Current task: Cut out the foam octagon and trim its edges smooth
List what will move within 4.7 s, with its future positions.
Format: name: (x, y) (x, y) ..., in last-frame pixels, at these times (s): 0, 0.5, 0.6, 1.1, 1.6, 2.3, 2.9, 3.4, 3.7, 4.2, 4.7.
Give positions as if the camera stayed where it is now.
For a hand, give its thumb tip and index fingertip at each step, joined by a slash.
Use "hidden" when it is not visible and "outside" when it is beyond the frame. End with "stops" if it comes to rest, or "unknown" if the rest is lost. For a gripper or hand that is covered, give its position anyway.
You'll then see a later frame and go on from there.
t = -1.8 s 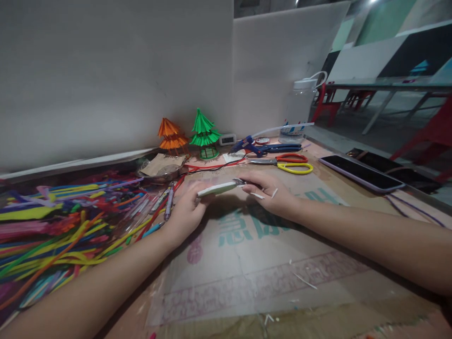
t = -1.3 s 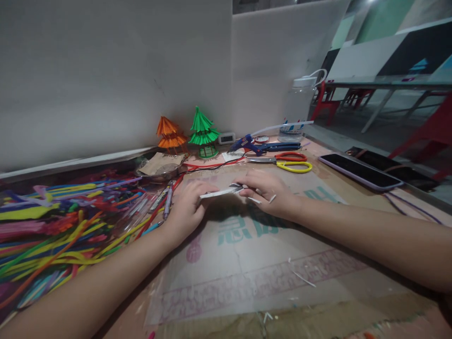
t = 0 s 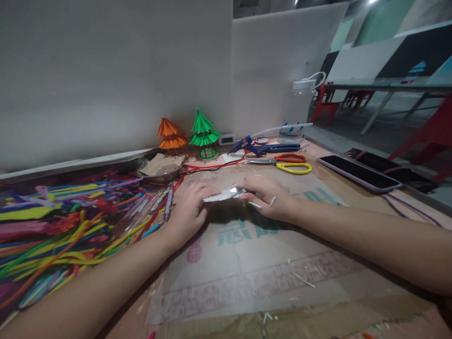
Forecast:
small metal craft knife: (239, 192) (236, 197) (236, 197) (237, 195) (239, 193) (234, 200) (245, 180) (242, 182) (235, 193) stops
left hand: (210, 199)/(221, 196) (213, 202)/(224, 198) (214, 202)/(224, 198) (211, 201)/(223, 197) (211, 203)/(223, 198) (213, 206)/(225, 201) (218, 195)/(217, 188) (216, 201)/(218, 197) (218, 207)/(224, 207) stops
right hand: (240, 197)/(233, 191) (240, 202)/(232, 197) (239, 201)/(232, 196) (238, 199)/(232, 194) (239, 199)/(232, 193) (238, 205)/(230, 201) (240, 187)/(237, 184) (242, 188)/(233, 180) (237, 203)/(227, 189) (237, 202)/(229, 192) (237, 203)/(230, 195)

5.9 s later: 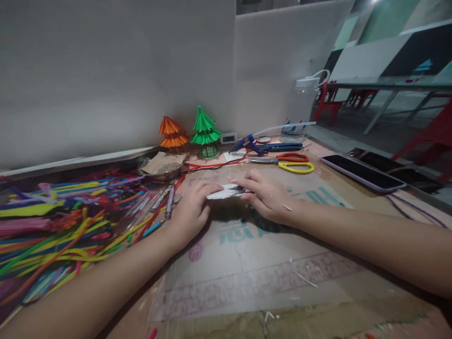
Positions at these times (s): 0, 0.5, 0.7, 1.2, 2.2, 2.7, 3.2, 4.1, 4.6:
small metal craft knife: (239, 189) (237, 194) (236, 195) (237, 194) (235, 200) (249, 180) (250, 189) (239, 189) (239, 189)
left hand: (208, 199)/(223, 191) (210, 201)/(225, 193) (210, 201)/(224, 193) (209, 201)/(223, 193) (213, 203)/(226, 197) (214, 198)/(222, 192) (221, 194)/(217, 186) (210, 198)/(222, 192) (207, 199)/(221, 191)
right hand: (241, 196)/(229, 183) (241, 200)/(229, 191) (241, 200)/(230, 192) (241, 200)/(231, 192) (239, 203)/(229, 197) (247, 185)/(237, 177) (244, 191)/(244, 196) (241, 195)/(234, 189) (241, 195)/(234, 190)

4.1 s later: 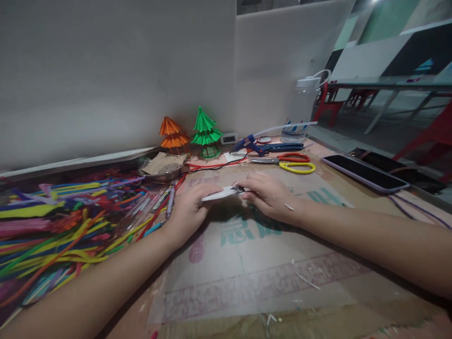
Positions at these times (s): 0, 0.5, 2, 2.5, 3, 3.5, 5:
small metal craft knife: (240, 189) (240, 190) (236, 197) (236, 194) (236, 199) (234, 199) (242, 185)
right hand: (242, 195)/(235, 189) (242, 195)/(235, 190) (240, 203)/(233, 199) (240, 201)/(231, 194) (238, 203)/(228, 196) (239, 204)/(229, 198) (244, 191)/(237, 185)

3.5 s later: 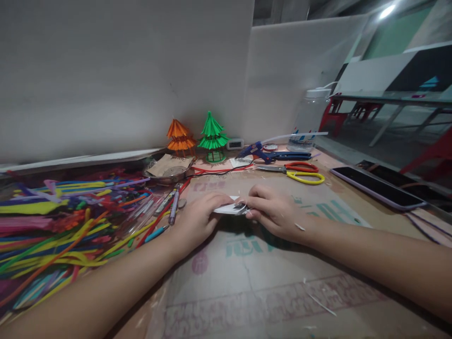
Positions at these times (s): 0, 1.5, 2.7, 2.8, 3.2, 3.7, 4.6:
green and white foam octagon: (229, 208) (225, 199) stops
small metal craft knife: (242, 207) (251, 194) (252, 191) (253, 191) (253, 191) (251, 192) (252, 188)
left hand: (219, 210)/(234, 204) (220, 204)/(224, 201) (219, 207)/(224, 198) (220, 207)/(224, 198) (222, 206)/(225, 198) (221, 206)/(224, 200) (221, 204)/(223, 196)
right hand: (247, 213)/(236, 206) (254, 200)/(245, 193) (252, 197)/(245, 193) (252, 197)/(245, 193) (253, 196)/(244, 193) (253, 196)/(245, 195) (251, 195)/(244, 190)

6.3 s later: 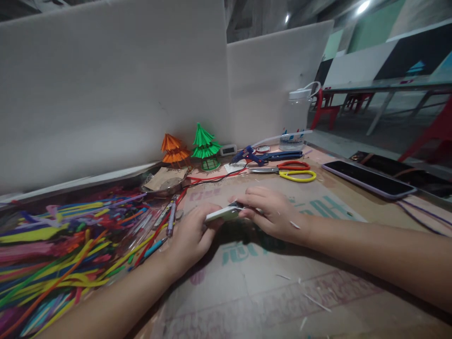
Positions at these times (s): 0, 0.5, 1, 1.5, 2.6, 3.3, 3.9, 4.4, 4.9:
small metal craft knife: (237, 206) (249, 192) (242, 203) (239, 203) (239, 204) (237, 212) (239, 210) (236, 211) (239, 203)
left hand: (217, 221)/(223, 218) (215, 214)/(219, 208) (213, 211)/(219, 208) (209, 211)/(219, 208) (212, 212)/(220, 208) (215, 216)/(224, 211) (215, 216)/(225, 211) (216, 216)/(226, 212) (213, 215)/(224, 209)
right hand: (240, 214)/(231, 203) (242, 198)/(237, 190) (242, 209)/(234, 200) (240, 210)/(234, 204) (241, 207)/(233, 203) (239, 219)/(229, 212) (240, 218)/(233, 211) (240, 218)/(233, 211) (241, 210)/(234, 202)

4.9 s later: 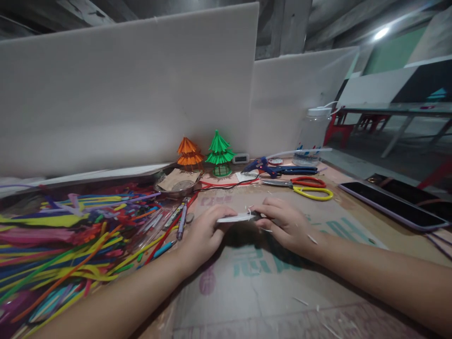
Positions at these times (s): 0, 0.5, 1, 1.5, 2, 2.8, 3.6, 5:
green and white foam octagon: (235, 218) (235, 222) (234, 223) (232, 208) (234, 213) (237, 213) (234, 219) (232, 213)
small metal craft knife: (255, 214) (251, 224) (250, 226) (261, 200) (261, 209) (258, 208) stops
left hand: (225, 223)/(237, 218) (225, 226)/(239, 221) (228, 226)/(240, 222) (228, 212)/(230, 204) (228, 214)/(229, 205) (223, 219)/(232, 215) (232, 223)/(238, 218) (229, 218)/(233, 216)
right hand: (257, 222)/(249, 213) (254, 230)/(245, 220) (254, 233)/(243, 222) (260, 207)/(254, 198) (257, 214)/(253, 211) (260, 215)/(253, 207) (260, 221)/(251, 213) (259, 217)/(251, 210)

